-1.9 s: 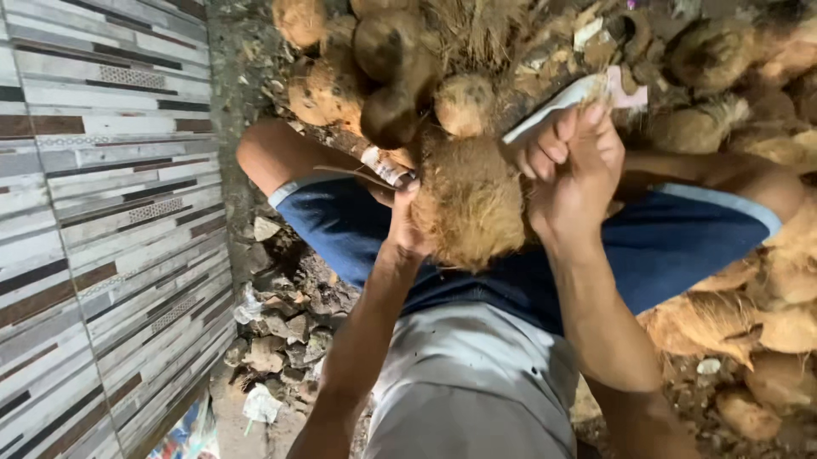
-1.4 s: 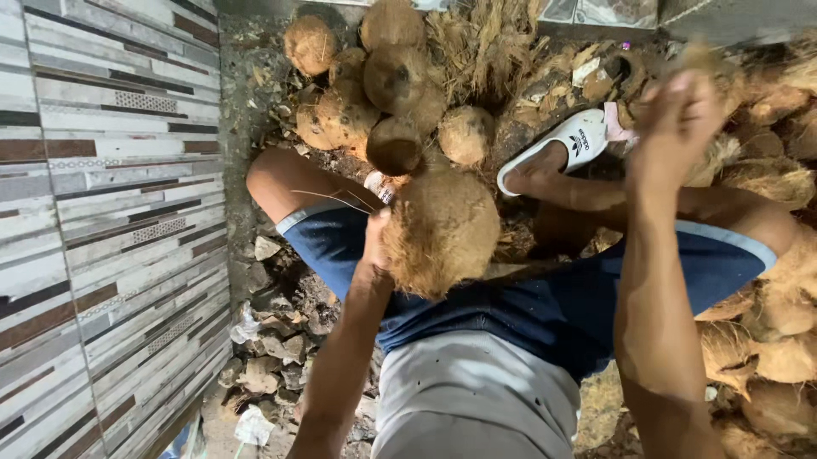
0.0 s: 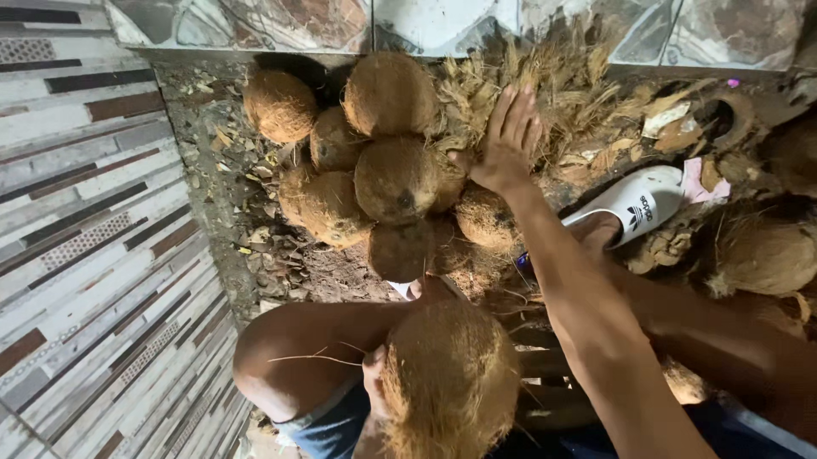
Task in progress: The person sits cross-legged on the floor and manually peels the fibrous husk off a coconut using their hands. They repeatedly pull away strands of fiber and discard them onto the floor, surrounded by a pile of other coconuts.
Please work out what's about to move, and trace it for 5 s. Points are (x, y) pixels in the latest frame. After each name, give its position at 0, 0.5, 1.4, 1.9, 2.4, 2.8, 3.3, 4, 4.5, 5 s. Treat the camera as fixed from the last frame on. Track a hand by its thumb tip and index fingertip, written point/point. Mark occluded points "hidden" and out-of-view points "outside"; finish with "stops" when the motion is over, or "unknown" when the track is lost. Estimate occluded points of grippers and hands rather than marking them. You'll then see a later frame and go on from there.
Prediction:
large brown coconut with fibrous tip: (451, 379) (455, 386) outside outside outside outside outside outside outside outside
left hand: (396, 352)/(401, 352) (394, 357)/(429, 319) (440, 414)/(474, 356) outside/(473, 382) (443, 440)/(451, 368) outside/(447, 379) (469, 455)/(460, 371) (452, 457)/(460, 375) (435, 425)/(456, 362) (440, 438)/(457, 372)
right hand: (445, 161)/(512, 97) (483, 156)/(529, 90) outside outside outside outside outside outside outside outside

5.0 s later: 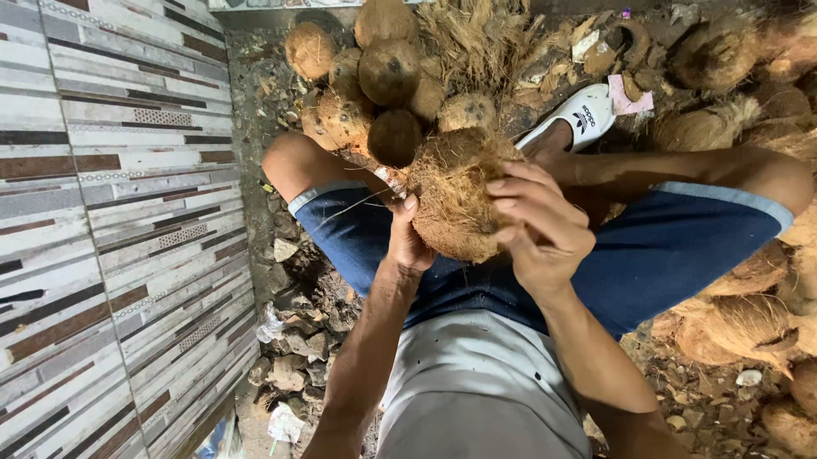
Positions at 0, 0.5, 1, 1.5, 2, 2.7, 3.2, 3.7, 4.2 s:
tuft of coconut fibers: hidden hidden hidden hidden hidden hidden (519, 167) (489, 211) (595, 142)
left hand: (416, 196)/(433, 179) (419, 193)/(439, 178) (412, 197)/(436, 175) (401, 177)/(434, 169) (414, 172)/(436, 169) (418, 173)/(440, 171) (423, 174)/(437, 170) (413, 175)/(442, 173) (421, 184)/(448, 179)
right hand: (495, 229)/(495, 213) (517, 204)/(502, 205) (542, 166)/(528, 177) (469, 255)/(460, 205) (494, 179)/(477, 196) (487, 206)/(474, 202) (531, 144)/(508, 170) (469, 211)/(464, 206) (600, 134)/(569, 159)

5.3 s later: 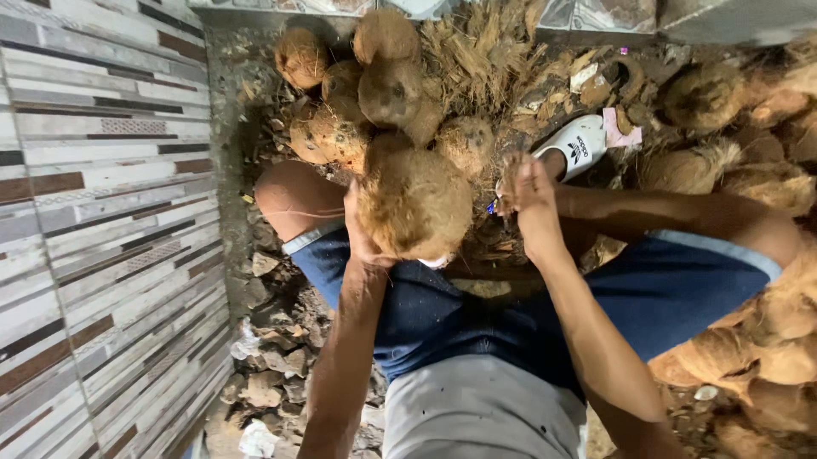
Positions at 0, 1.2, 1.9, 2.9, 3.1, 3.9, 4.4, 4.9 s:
large brown coconut with fibrous tip: (415, 204) (437, 256) (439, 192) (491, 274) (496, 277) (494, 260) (494, 262) (500, 254)
left hand: (350, 181)/(391, 177) (383, 239)/(397, 233) (390, 171)/(415, 161) (401, 227)/(460, 224) (447, 237)/(476, 232) (464, 246)/(464, 213) (466, 242)/(473, 215) (471, 234)/(444, 210)
right hand: (533, 173)/(518, 165) (441, 110)/(469, 56) (480, 90)/(505, 44) (505, 340)/(508, 218) (509, 342)/(516, 228) (518, 326)/(513, 303) (516, 315)/(510, 304) (548, 286)/(537, 282)

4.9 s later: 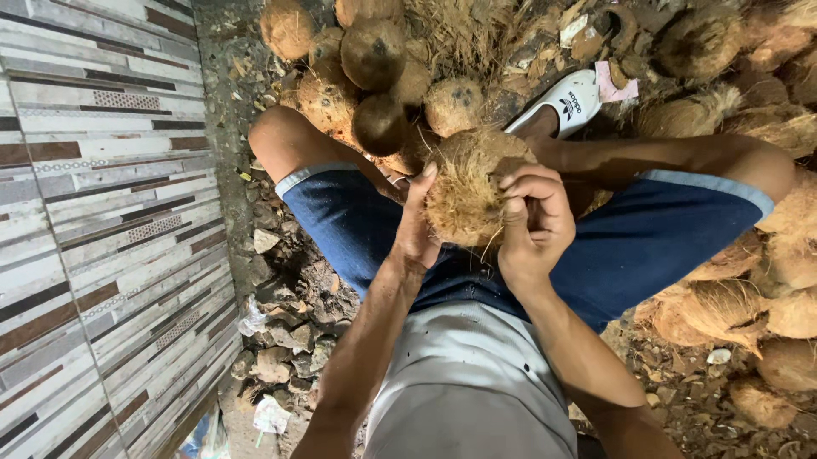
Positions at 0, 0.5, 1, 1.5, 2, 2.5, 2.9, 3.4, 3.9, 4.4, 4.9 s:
large brown coconut with fibrous tip: (476, 187) (476, 190) (469, 197) (477, 200) (463, 194) (469, 199) (469, 201) (455, 199) (472, 207) (451, 192) (445, 205)
tuft of coconut fibers: hidden hidden hidden hidden hidden hidden (516, 204) (564, 141) (527, 133) (498, 118) (468, 81)
left hand: (448, 172)/(427, 160) (424, 156)/(441, 160) (439, 174)/(449, 166) (458, 179)/(448, 161) (425, 176)/(419, 165) (437, 179)/(435, 170) (434, 185)/(433, 173) (397, 189)/(431, 177) (405, 161)/(410, 142) (411, 166)/(424, 166) (396, 175)/(417, 186)
right hand: (516, 203)/(507, 203) (529, 203)/(506, 216) (496, 239)/(479, 223) (530, 189)/(505, 204) (487, 247)/(472, 205) (502, 191)/(480, 206) (558, 173)/(526, 187) (602, 142)/(570, 154) (535, 134)/(524, 141) (503, 114)/(488, 128) (480, 68)/(472, 73)

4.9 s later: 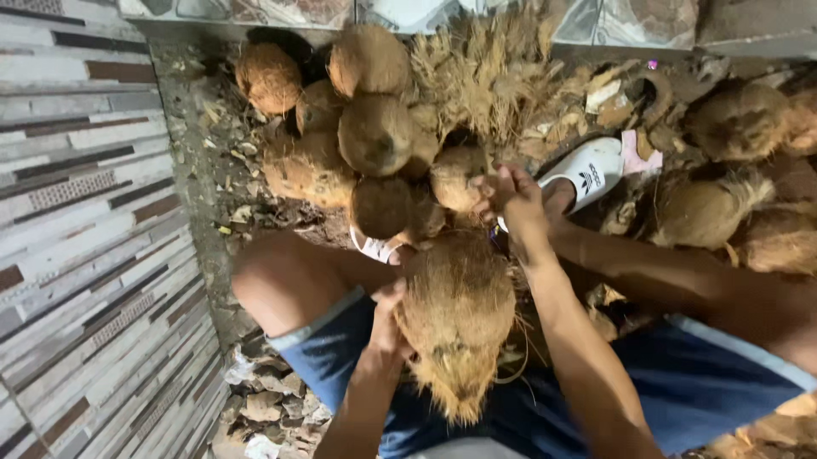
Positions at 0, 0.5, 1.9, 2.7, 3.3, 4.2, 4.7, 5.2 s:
large brown coconut with fibrous tip: (456, 316) (454, 312) (456, 308) (502, 359) (498, 411) (498, 432) (493, 413) (495, 399)
left hand: (403, 287)/(423, 279) (401, 291)/(423, 269) (405, 272)/(430, 252) (416, 419)/(449, 319) (428, 383)/(439, 315) (468, 391)/(460, 328) (454, 359)/(449, 307) (458, 360)/(452, 305)
right hand: (504, 174)/(493, 170) (457, 102)/(520, 55) (544, 270)/(538, 207) (549, 409)/(550, 317) outside/(541, 367) outside outside outside

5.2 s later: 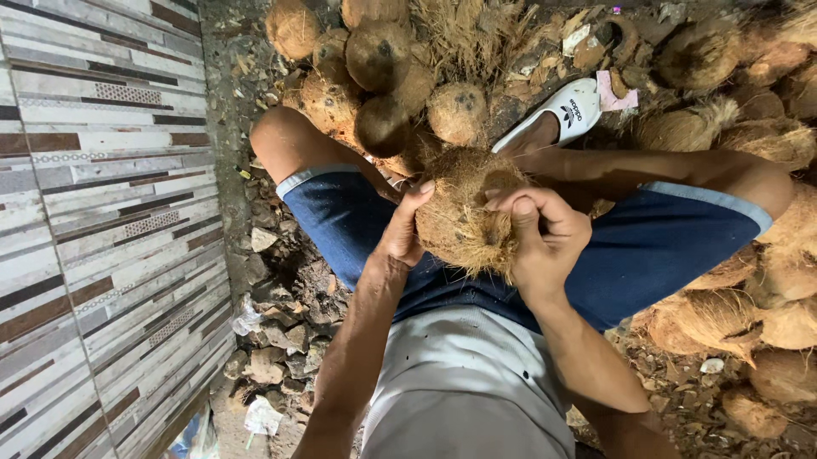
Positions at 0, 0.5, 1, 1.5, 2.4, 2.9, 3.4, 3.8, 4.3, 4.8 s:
large brown coconut with fibrous tip: (472, 209) (461, 204) (468, 206) (460, 203) (459, 201) (449, 195) (443, 171) (433, 167) (425, 188) (427, 166)
tuft of coconut fibers: hidden hidden hidden hidden (532, 199) (534, 141) (511, 116) (493, 100) (468, 28) hidden
left hand: (441, 188)/(441, 177) (429, 184)/(429, 173) (431, 184)/(436, 168) (419, 179)/(434, 165) (416, 188)/(429, 176) (361, 157)/(421, 155) (398, 147)/(416, 146) (373, 137)/(402, 141) (363, 156)/(394, 163) (368, 141)/(394, 140)
right hand: (519, 198)/(502, 213) (495, 227)/(479, 203) (545, 187)/(521, 208) (498, 220)/(473, 194) (591, 162)/(553, 175) (524, 143)/(517, 148) (508, 123)/(500, 129) (486, 106)/(480, 115) (460, 50)/(466, 37) (440, 62)/outside

